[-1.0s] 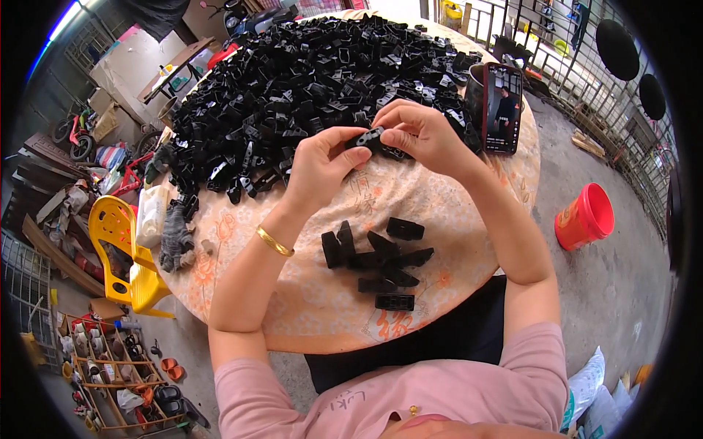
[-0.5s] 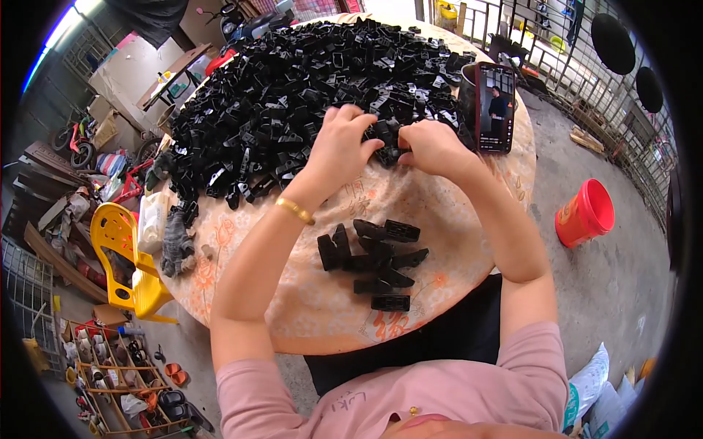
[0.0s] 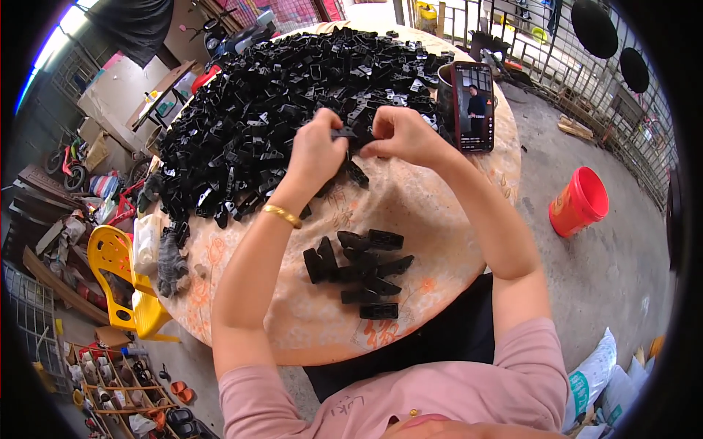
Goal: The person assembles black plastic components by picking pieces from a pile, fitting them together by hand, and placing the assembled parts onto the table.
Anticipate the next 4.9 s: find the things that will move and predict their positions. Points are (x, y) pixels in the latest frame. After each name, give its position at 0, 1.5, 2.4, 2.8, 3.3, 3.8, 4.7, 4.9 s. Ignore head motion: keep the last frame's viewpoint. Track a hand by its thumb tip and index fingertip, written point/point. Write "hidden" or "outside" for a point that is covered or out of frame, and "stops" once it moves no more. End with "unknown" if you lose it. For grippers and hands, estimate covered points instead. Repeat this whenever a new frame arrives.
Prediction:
black plastic clip: (345, 134) (348, 200) (362, 227) stops
black plastic clip: hidden hidden (321, 148) (330, 143) (331, 144) (327, 148) (339, 226) (339, 226)
left hand: (341, 134)/(336, 126) (356, 207)/(365, 193) (323, 160)/(310, 141) (328, 147)/(329, 140) (326, 150)/(322, 130) (334, 152)/(330, 136) (324, 158)/(309, 166) (316, 179)/(298, 176)
right hand: (367, 156)/(380, 138) (359, 133)/(363, 123) (342, 156)/(340, 140) (348, 153)/(350, 142) (343, 153)/(346, 141) (341, 159)/(344, 144) (377, 114)/(368, 101) (348, 106)/(342, 96)

